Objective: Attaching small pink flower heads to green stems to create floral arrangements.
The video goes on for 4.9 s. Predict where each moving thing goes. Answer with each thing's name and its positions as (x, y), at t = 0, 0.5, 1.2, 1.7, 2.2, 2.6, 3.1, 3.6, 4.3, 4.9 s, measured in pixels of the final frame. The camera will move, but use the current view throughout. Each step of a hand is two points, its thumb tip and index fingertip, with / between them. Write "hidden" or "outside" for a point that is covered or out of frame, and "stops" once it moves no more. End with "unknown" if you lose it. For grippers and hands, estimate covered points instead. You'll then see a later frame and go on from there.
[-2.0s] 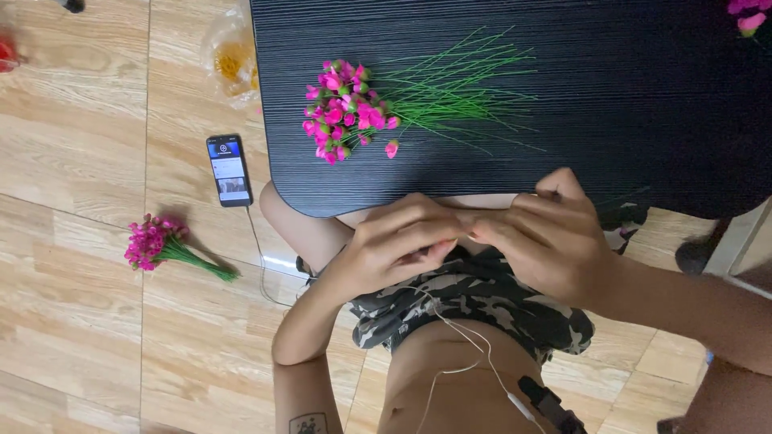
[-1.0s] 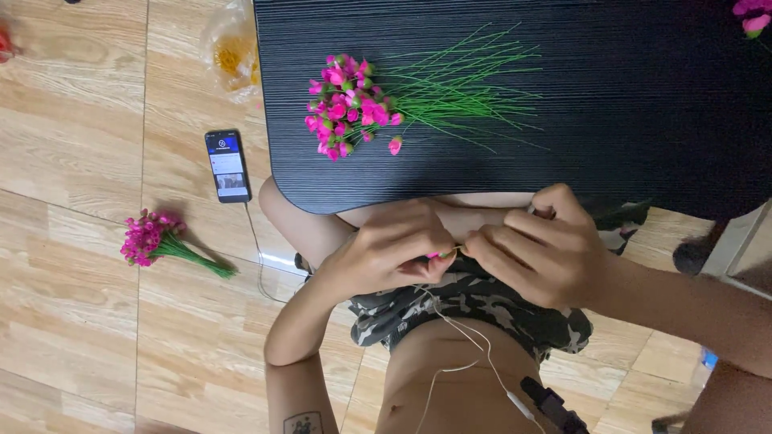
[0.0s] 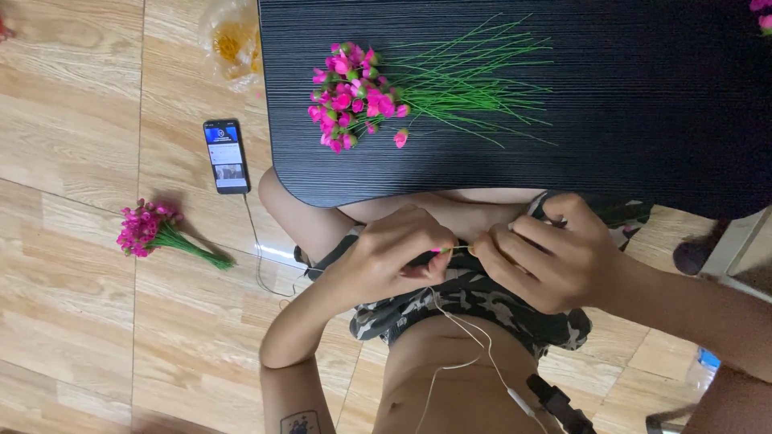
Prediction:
pink flower on green stem: (458, 247) (462, 249) (455, 262) (452, 268) (448, 262) (447, 270) (454, 277) (448, 270) (436, 218) (439, 191)
left hand: (447, 245)/(456, 254) (447, 251)/(454, 263) (439, 263)/(454, 257) (445, 261)/(449, 255) (443, 275)/(452, 254) (444, 282)/(443, 272) (431, 284)/(433, 287) (432, 296)/(443, 263) (408, 207)/(407, 225) (406, 182)/(414, 195)
right hand: (495, 244)/(474, 242) (488, 249)/(474, 245) (484, 283)/(472, 261) (470, 286)/(466, 271) (465, 282)/(466, 257) (469, 282)/(472, 260) (482, 285)/(470, 274) (483, 277)/(463, 262) (468, 221)/(454, 224) (472, 195)/(456, 202)

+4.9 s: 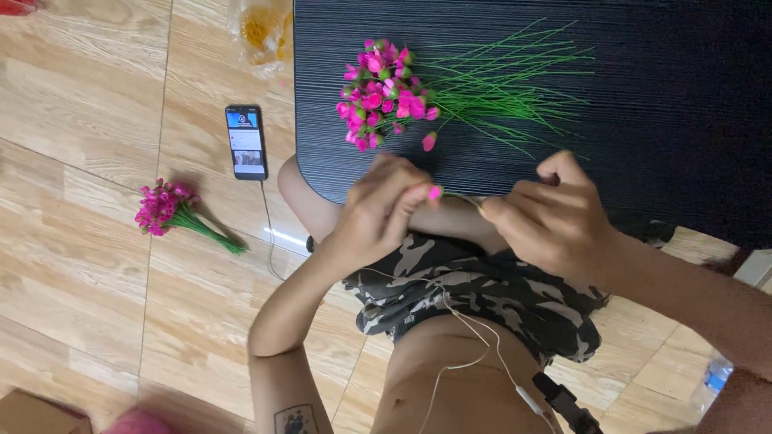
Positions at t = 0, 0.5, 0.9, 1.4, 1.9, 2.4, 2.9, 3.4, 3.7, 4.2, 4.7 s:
pink flower on green stem: (463, 198) (471, 196) (457, 187) (465, 102) hidden hidden hidden hidden hidden hidden hidden
pink flower on green stem: hidden hidden hidden hidden outside (687, 95) (532, 200) (484, 186) (463, 180) (455, 184) (457, 187)
left hand: (431, 187)/(436, 200) (445, 192)/(459, 180) (413, 194)/(422, 185) (401, 132)/(400, 115) (335, 146)/(346, 145) (510, 188)/(520, 166) (522, 210)/(533, 189) (456, 187)/(482, 178) (451, 176)/(459, 173) (439, 182)/(426, 183) (455, 222)/(466, 182)
right hand: (496, 204)/(479, 209) (503, 191)/(497, 197) (544, 161)/(525, 177) (533, 88)/(536, 82) outside (703, 117)/(683, 125) (523, 190)/(551, 193) (518, 165)/(510, 185) (487, 173)/(481, 184) (480, 180)/(479, 188) (481, 178)/(478, 193)

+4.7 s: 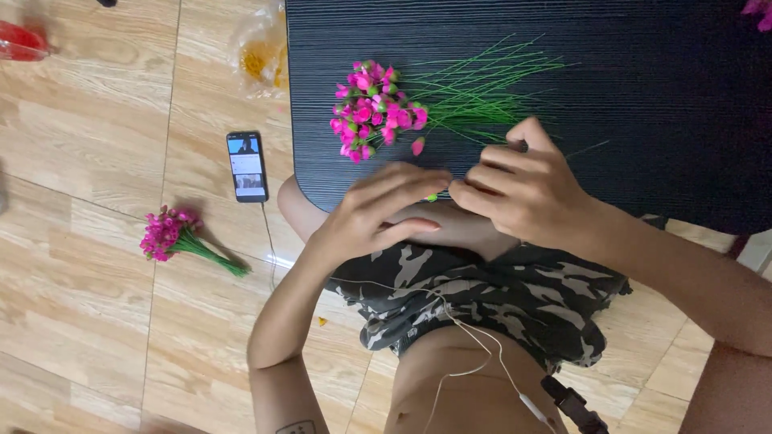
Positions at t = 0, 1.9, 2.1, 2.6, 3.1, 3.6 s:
pink flower on green stem: hidden hidden hidden (513, 212) (506, 172) (479, 168)
left hand: (444, 225)/(452, 185) (399, 153)/(411, 149) (422, 165)/(432, 156) (514, 205)/(524, 191) (483, 177)/(496, 161) (464, 180)/(468, 153)

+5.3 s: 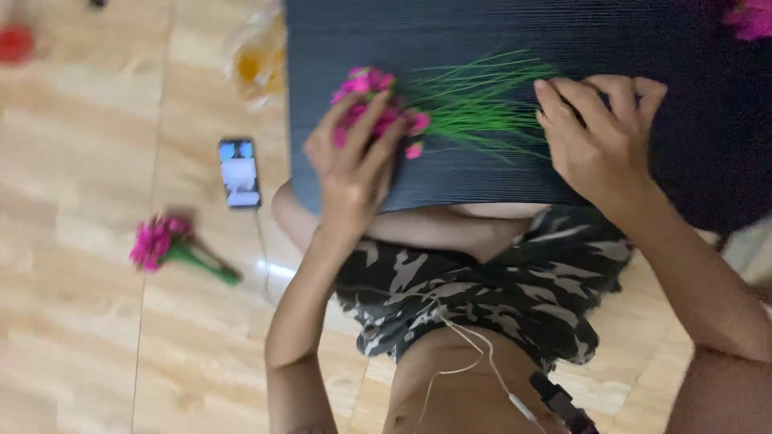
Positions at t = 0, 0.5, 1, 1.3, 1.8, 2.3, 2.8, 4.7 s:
pink flower on green stem: hidden hidden hidden (720, 21) (461, 170) (457, 175) (442, 142) hidden
left hand: (400, 136)/(403, 116) (419, 128)/(425, 128) (437, 152)/(450, 147) (458, 159)/(462, 137) (454, 182)/(461, 159) (449, 182)/(458, 172) (375, 151)/(404, 150) (417, 160)/(438, 153)
right hand: (544, 102)/(543, 85) outside unknown

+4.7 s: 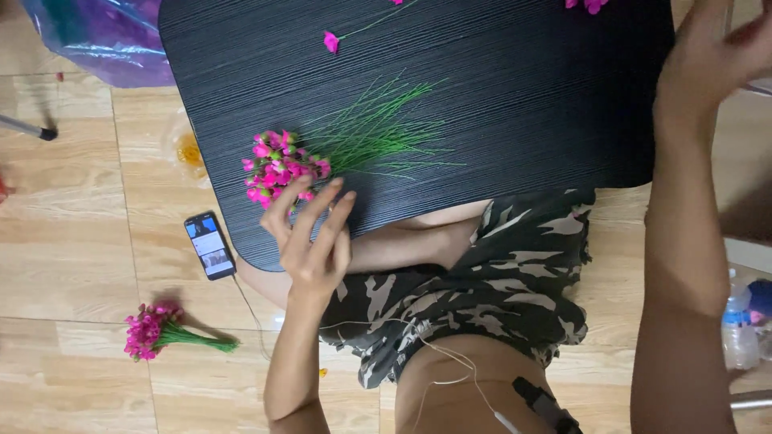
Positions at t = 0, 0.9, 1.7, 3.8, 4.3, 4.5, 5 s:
pink flower on green stem: hidden (378, 195) (462, 179) hidden hidden hidden hidden
left hand: (335, 206)/(350, 196) (397, 214)/(398, 195) (393, 230)/(395, 214) (310, 199)/(321, 189) (312, 203)/(331, 200) (317, 209)/(339, 203) (521, 179)/(474, 86)

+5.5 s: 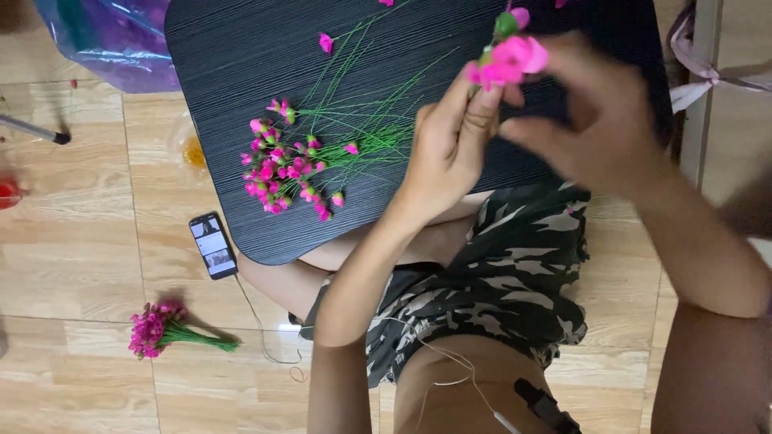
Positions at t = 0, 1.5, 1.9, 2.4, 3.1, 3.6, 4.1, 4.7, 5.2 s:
pink flower on green stem: hidden (473, 150) (419, 181) (404, 190) (401, 219) (405, 254) (403, 250) (400, 249) (378, 164)
small bunch of pink stemmed flowers: (504, 60) (546, 45) stops
left hand: (492, 96)/(515, 95) (435, 176)/(439, 164) (402, 192)/(404, 182) (397, 197)/(398, 189) (397, 226)/(396, 213) (387, 267)/(388, 266) (387, 251)/(399, 246) (394, 253)/(408, 234) (312, 196)/(319, 187)
right hand: (503, 127)/(505, 50) (516, 141)/(510, 111) (442, 175)/(436, 183) (418, 194)/(414, 198) (418, 211)/(409, 216) (427, 247)/(421, 259) (424, 238)/(420, 249) (414, 230)/(420, 242) (454, 145)/(442, 150)

